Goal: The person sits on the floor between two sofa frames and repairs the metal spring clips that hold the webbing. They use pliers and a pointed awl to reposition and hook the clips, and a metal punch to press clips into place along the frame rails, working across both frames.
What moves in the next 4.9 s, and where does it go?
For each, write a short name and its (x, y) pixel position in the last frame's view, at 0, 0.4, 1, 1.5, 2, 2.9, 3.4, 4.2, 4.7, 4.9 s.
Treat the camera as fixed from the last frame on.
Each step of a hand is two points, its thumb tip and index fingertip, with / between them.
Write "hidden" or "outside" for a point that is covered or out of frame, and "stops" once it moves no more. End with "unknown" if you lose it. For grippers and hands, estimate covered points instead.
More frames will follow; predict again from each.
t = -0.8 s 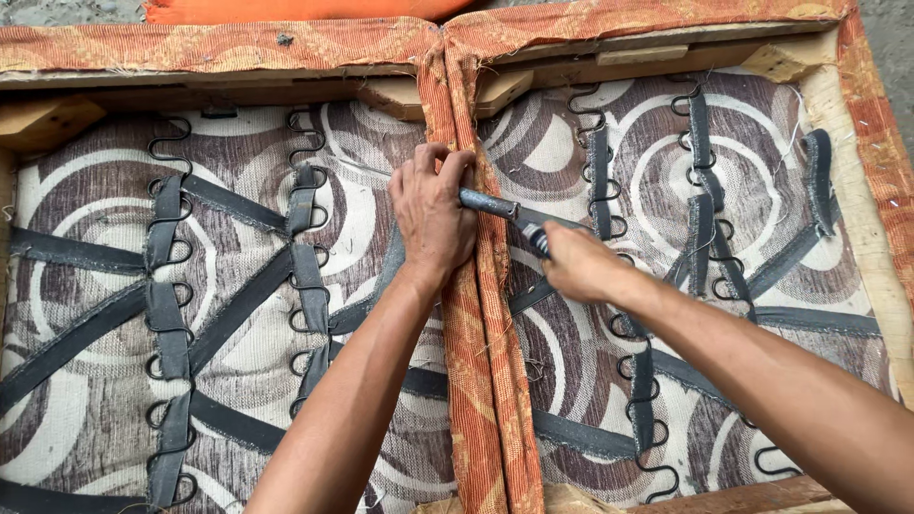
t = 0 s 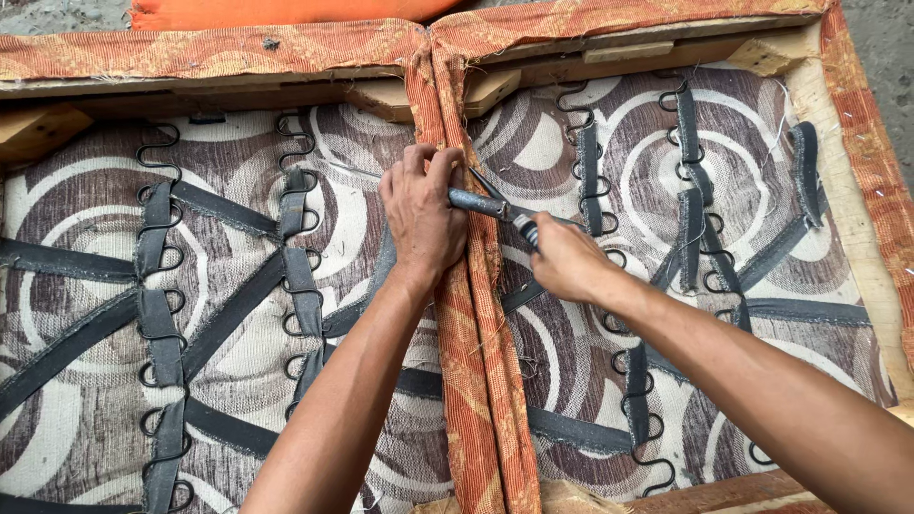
blue-handled long-nose pliers: (520, 223) (518, 217) (536, 202) (509, 227) (530, 142) (531, 213) (539, 193) (537, 191) (526, 183) (526, 202)
left hand: (463, 164)/(461, 159) (462, 164)/(451, 139) (466, 163)/(455, 142) stops
right hand: (549, 259)/(539, 232) (543, 247)/(538, 228) (562, 224)/(552, 218) (522, 271)/(517, 233) (557, 123)/(562, 117) (571, 240)/(551, 207) (586, 207)/(564, 169) (581, 202)/(561, 169) (570, 194)/(561, 179) (538, 232)/(541, 230)

